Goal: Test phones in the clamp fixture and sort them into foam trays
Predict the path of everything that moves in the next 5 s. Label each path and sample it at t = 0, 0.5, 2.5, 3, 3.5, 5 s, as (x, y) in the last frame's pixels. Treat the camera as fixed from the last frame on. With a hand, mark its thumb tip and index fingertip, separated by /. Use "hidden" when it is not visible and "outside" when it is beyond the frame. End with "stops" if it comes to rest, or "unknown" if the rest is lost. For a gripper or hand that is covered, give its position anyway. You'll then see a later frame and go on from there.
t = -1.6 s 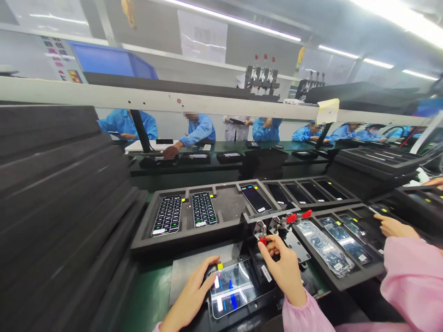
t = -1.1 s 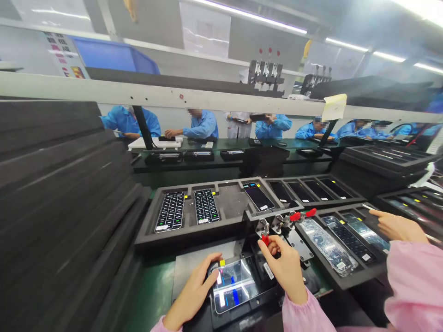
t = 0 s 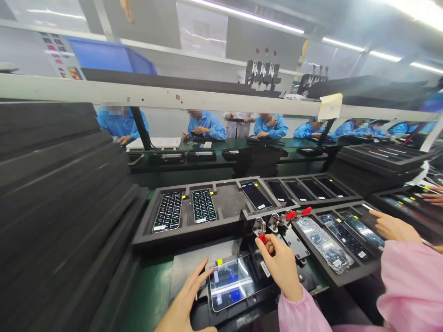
phone with yellow sticker: (233, 282) (233, 282) hidden hidden (243, 276) (249, 278)
red-handled toggle clamp: (262, 238) (262, 237) (266, 208) stops
red-handled toggle clamp: (291, 216) (291, 216) (278, 232) (278, 233) (277, 232) (290, 216)
black sliding phone cradle: (240, 290) (241, 290) hidden hidden (249, 284) (257, 287)
right hand: (258, 241)/(263, 246) (258, 241)/(263, 247) (277, 233)/(278, 238) stops

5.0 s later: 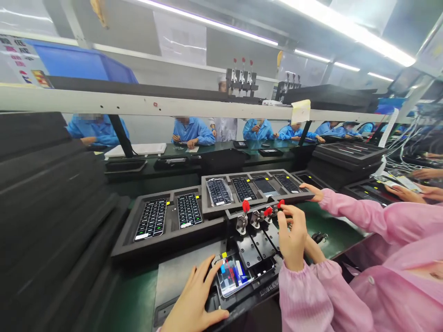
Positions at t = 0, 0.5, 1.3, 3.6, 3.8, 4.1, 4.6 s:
phone with yellow sticker: (233, 275) (249, 268) (249, 269) (248, 268) (247, 268) (245, 269) (175, 303)
red-handled toggle clamp: hidden (285, 222) (273, 223) hidden (273, 224) (283, 210) (283, 210)
black sliding phone cradle: (242, 282) (257, 275) (256, 274) (254, 273) (253, 274) (249, 276) (176, 311)
left hand: (224, 311)/(222, 262) (240, 300)/(236, 254) (239, 298)/(235, 254) (239, 297)/(236, 255) (238, 299)/(236, 255) (229, 307)/(229, 259) (154, 319)/(151, 285)

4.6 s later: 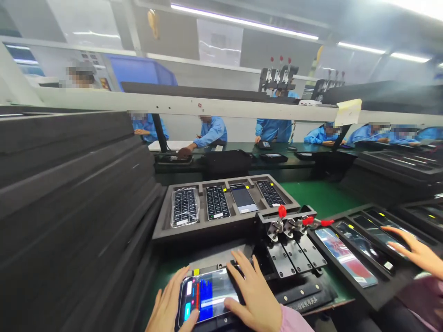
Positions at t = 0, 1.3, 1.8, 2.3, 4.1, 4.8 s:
phone with yellow sticker: (209, 294) (206, 302) (210, 291) (369, 203) hidden hidden
black foam tray holding four phones: (227, 201) (226, 201) (223, 191) (225, 178) (222, 196) (227, 207)
black sliding phone cradle: (215, 303) (228, 285) stops
left hand: (190, 304)/(187, 271) (227, 229)/(226, 220) (226, 211)/(225, 201) (231, 182)/(224, 176) (234, 211)/(233, 205) (245, 227)/(249, 219)
right hand: (227, 309)/(226, 270) (218, 331)/(203, 269) (217, 330)/(206, 261) (355, 196)/(372, 171) unknown

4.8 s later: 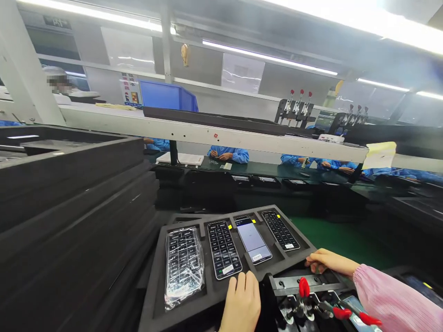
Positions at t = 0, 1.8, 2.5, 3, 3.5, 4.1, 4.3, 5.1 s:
phone with yellow sticker: hidden (288, 257) (335, 265) outside outside outside outside outside
black foam tray holding four phones: (232, 248) (231, 236) (231, 237) (234, 239) stops
red-handled toggle clamp: (304, 287) (304, 287) (304, 287) (304, 287) (304, 287) (308, 285) (305, 282) (314, 297)
left hand: (252, 288)/(258, 277) (205, 294)/(213, 278) (210, 299)/(216, 284) outside outside outside outside outside
right hand: (305, 256)/(309, 269) (279, 258)/(284, 238) (385, 316)/(349, 242) outside outside (324, 325)/(321, 295) (314, 314)/(309, 283) outside/(321, 308)

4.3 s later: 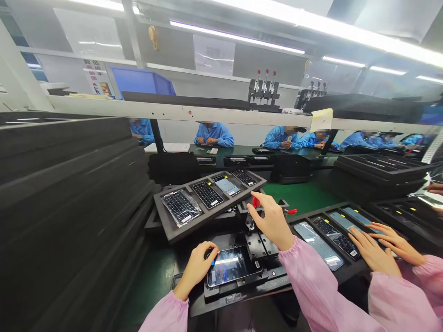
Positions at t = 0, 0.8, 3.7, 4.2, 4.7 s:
red-handled toggle clamp: (255, 201) (258, 206) (251, 229) stops
left hand: (218, 248)/(220, 253) (219, 246)/(221, 247) (164, 200)/(170, 194) (212, 308)/(209, 255) (207, 298)/(211, 248)
right hand: (251, 205)/(250, 193) (257, 216)/(255, 202) (275, 259)/(273, 258) (249, 231)/(254, 229) (249, 230)/(255, 230)

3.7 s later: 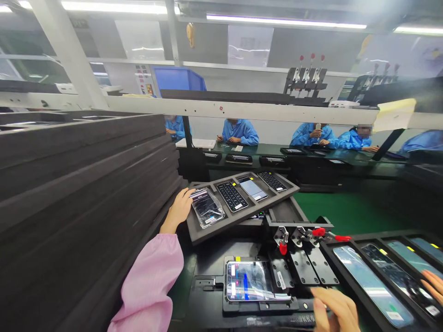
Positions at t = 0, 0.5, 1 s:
left hand: (190, 197)/(196, 191) (232, 330)/(232, 266) (227, 313)/(234, 258)
right hand: (316, 296)/(315, 296) (279, 248)/(286, 248) (280, 248)/(288, 250)

